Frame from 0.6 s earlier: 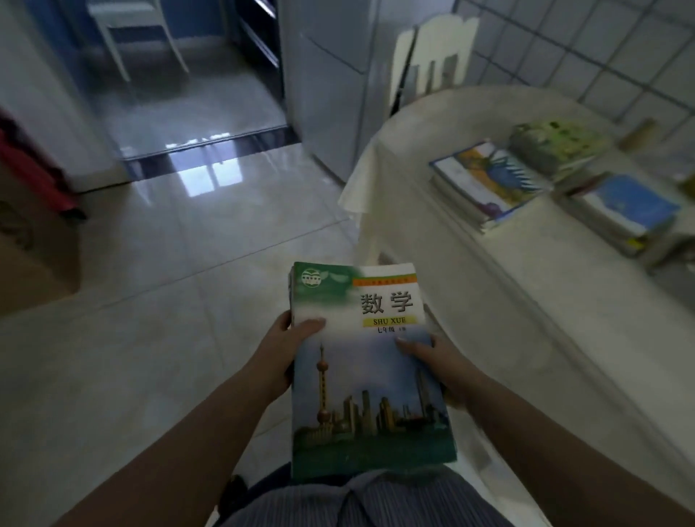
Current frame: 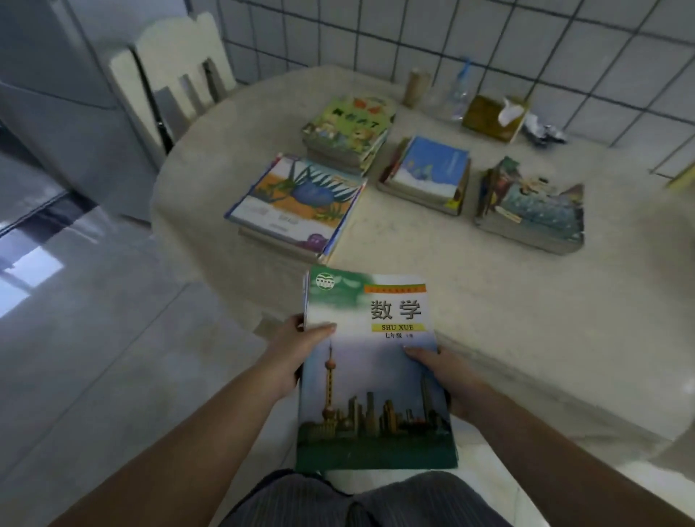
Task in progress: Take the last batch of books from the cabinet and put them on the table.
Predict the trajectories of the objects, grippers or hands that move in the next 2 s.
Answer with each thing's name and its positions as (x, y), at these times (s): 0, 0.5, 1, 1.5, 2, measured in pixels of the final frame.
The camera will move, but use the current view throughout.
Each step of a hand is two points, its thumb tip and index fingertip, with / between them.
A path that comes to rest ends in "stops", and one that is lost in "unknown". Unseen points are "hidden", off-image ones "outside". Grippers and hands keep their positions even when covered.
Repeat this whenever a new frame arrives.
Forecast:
stack of books with green math textbook on top: (372, 367) (397, 288) (406, 252) stops
left hand: (338, 326)/(338, 319) (383, 249)/(379, 245) (396, 212)/(386, 215) (391, 214)/(377, 217) (402, 208)/(379, 188)
right hand: (401, 346)/(397, 342) (430, 280)/(426, 285) (437, 247)/(432, 251) (433, 244)/(433, 254) (437, 248)/(460, 249)

